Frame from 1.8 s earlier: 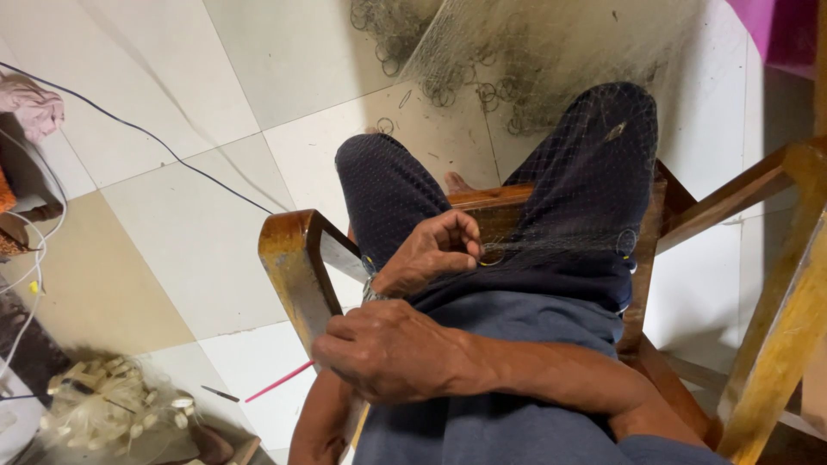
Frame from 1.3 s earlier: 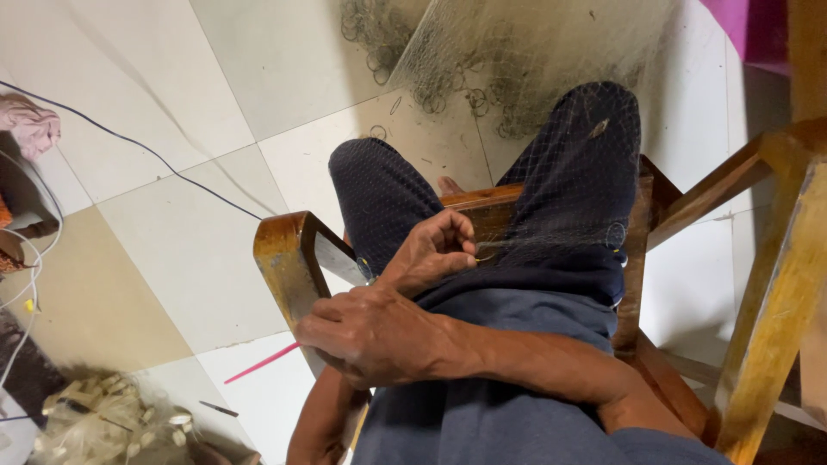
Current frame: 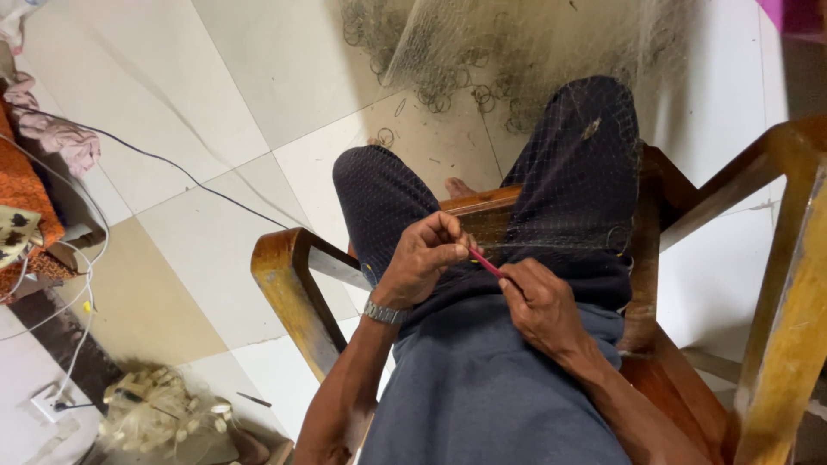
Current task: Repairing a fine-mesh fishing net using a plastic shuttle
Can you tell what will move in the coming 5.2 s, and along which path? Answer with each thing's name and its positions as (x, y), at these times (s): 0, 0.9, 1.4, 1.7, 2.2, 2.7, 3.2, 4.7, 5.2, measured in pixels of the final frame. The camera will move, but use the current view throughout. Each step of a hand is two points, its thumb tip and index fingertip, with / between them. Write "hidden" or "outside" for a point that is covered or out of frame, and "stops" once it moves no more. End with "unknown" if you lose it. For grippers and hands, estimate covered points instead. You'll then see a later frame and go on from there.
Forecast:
pink plastic netting shuttle: (491, 266) (489, 270) (473, 249) (470, 277) (470, 233) (460, 211) (533, 231) (405, 449) (401, 441)
fine-mesh fishing net: (545, 116) (540, 121) (540, 123) (521, 116) (515, 121) (519, 125) (521, 127) (517, 139) (518, 135)
left hand: (471, 251)/(461, 233) (470, 259)/(460, 239) (479, 261)/(468, 246) (482, 273)/(475, 260) (478, 255)/(473, 247) (476, 255)/(474, 246) (478, 257)/(471, 245) (449, 270)/(447, 257) (450, 264)/(447, 252)
right hand: (503, 277)/(497, 271) (497, 279)/(489, 273) (477, 262)/(475, 255) (477, 252)/(479, 240) (469, 191)/(470, 199) (458, 220)/(446, 209) (530, 234)/(520, 232) (418, 444)/(424, 437) (417, 433)/(423, 429)

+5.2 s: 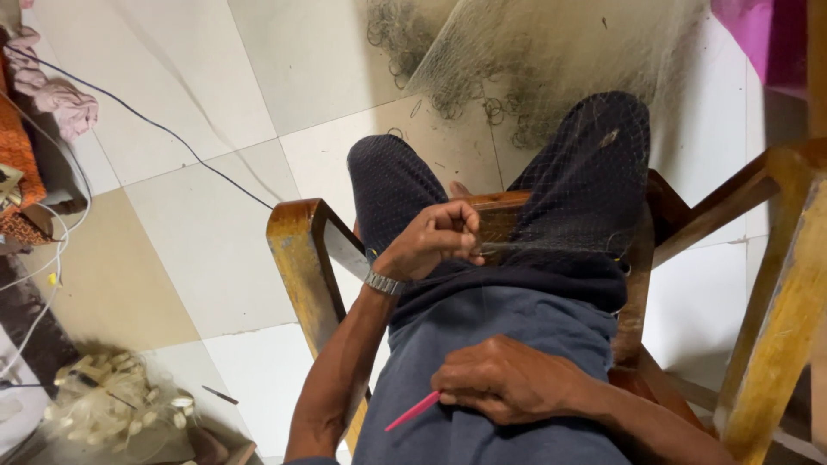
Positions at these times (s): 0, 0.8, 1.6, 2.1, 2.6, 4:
pink plastic netting shuttle: (421, 407) (311, 435) (301, 343) (314, 388) (347, 406) (300, 382)
fine-mesh fishing net: (556, 124) (538, 128) (551, 123) (555, 119) (567, 114) (547, 119)
left hand: (476, 243)/(473, 232) (467, 270)/(467, 247) (473, 251)/(474, 242) (468, 235)/(470, 228) (490, 228)/(480, 223) (474, 258)/(469, 244)
right hand: (439, 399)/(442, 397) (334, 419)/(327, 414) (337, 334)/(321, 335) (367, 366)/(341, 363) (391, 384)/(381, 382) (344, 357)/(327, 361)

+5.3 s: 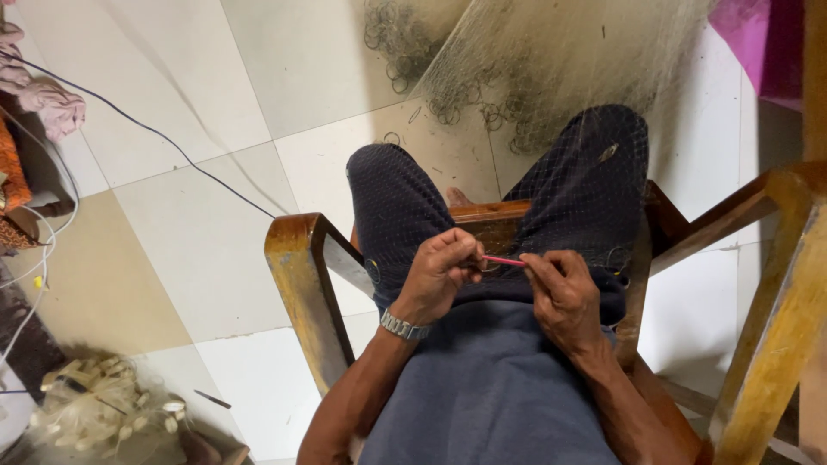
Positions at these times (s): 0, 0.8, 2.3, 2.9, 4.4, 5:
pink plastic netting shuttle: (512, 262) (499, 262) (431, 345) (600, 160) (489, 240) (489, 245)
fine-mesh fishing net: (556, 129) (556, 129) (570, 145) (562, 143) (506, 165) (506, 160)
left hand: (474, 241)/(474, 251) (473, 246)/(476, 253) (494, 219)/(490, 223) (488, 211)/(489, 209) (456, 257)/(458, 231) (453, 262)/(459, 263)
right hand: (528, 267)/(521, 254) (512, 270)/(513, 257) (448, 339)/(441, 331) (595, 172)/(596, 174) (476, 254)/(474, 254) (477, 258)/(479, 259)

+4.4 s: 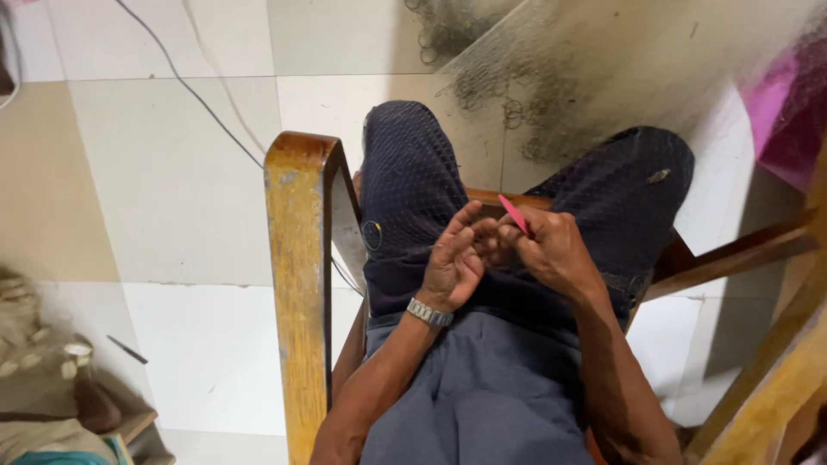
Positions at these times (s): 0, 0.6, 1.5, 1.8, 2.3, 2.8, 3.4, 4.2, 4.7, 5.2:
pink plastic netting shuttle: (517, 218) (517, 223) (516, 230) (527, 233) (521, 233) (633, 241) (532, 265) (508, 244) (508, 237) (527, 245)
fine-mesh fishing net: (556, 142) (555, 137) (565, 140) (573, 145) (570, 142) (576, 143) (578, 146) (552, 142) (547, 142) (543, 144)
left hand: (473, 231)/(478, 205) (465, 237)/(470, 240) (480, 237)/(476, 244) (485, 243)/(481, 251) (485, 254)/(487, 250) (484, 244)/(483, 240) (485, 246)/(484, 244) (484, 245)/(484, 242) (493, 255)/(496, 249) (483, 247)/(485, 246)
right hand: (499, 231)/(497, 230) (499, 235)/(502, 237) (497, 244)/(497, 244) (501, 252)/(494, 246) (497, 251)/(491, 242) (631, 245)/(599, 217) (553, 278)/(538, 262) (494, 246)/(497, 249) (491, 240)/(495, 247) (538, 259)/(531, 235)

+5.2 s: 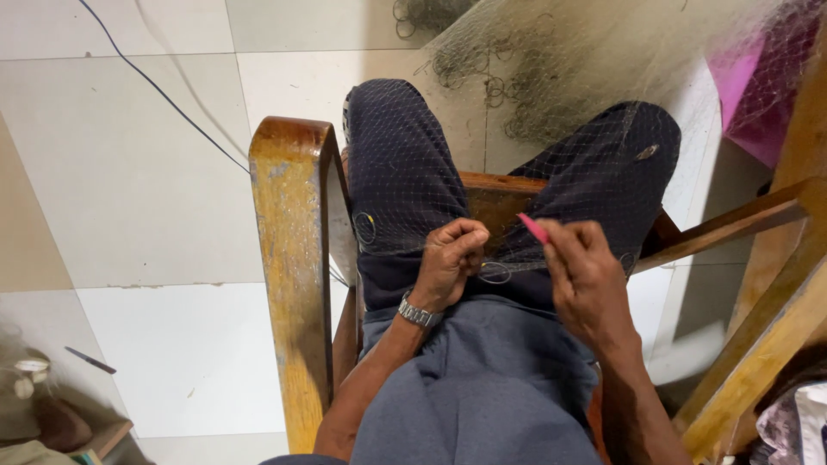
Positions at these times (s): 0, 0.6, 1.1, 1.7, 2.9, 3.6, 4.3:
pink plastic netting shuttle: (536, 231) (510, 259) (504, 254) (478, 214) (306, 190) (317, 209) (305, 212)
right hand: (549, 245)/(540, 222) (522, 275)/(516, 259) (512, 266)/(512, 247) (484, 235)/(486, 218) (347, 208)/(325, 201) (344, 215)/(333, 212) (331, 216)/(314, 212)

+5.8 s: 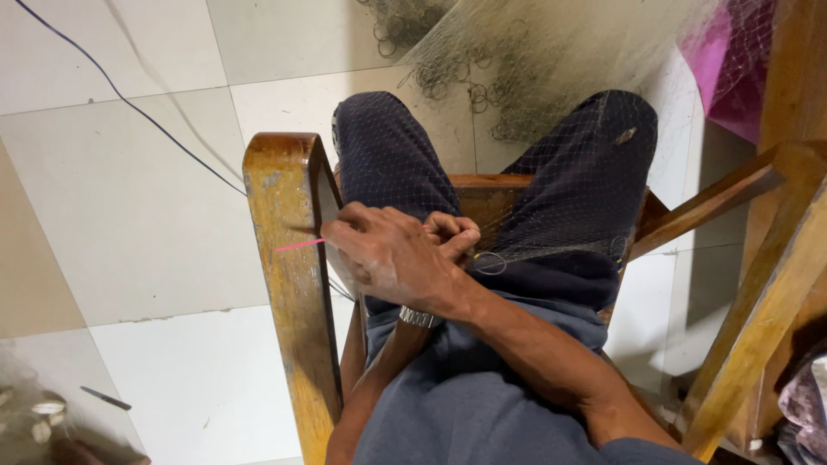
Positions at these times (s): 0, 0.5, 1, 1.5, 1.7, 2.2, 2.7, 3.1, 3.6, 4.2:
pink plastic netting shuttle: (310, 243) (319, 278) (511, 205) (505, 251) (506, 249) (500, 245) (479, 233) (484, 233) (485, 239) (523, 149)
fine-mesh fishing net: (538, 124) (536, 119) (531, 114) (542, 120) (549, 121) (542, 118) (524, 110) stops
right hand: (340, 243)/(340, 247) (346, 265)/(340, 270) (526, 221)/(519, 212) (521, 263)/(515, 256) (520, 261)/(514, 253) (517, 259)/(510, 238) (489, 227)/(489, 204) (496, 204)/(495, 186) (480, 214)/(478, 217) (530, 114)/(528, 133)

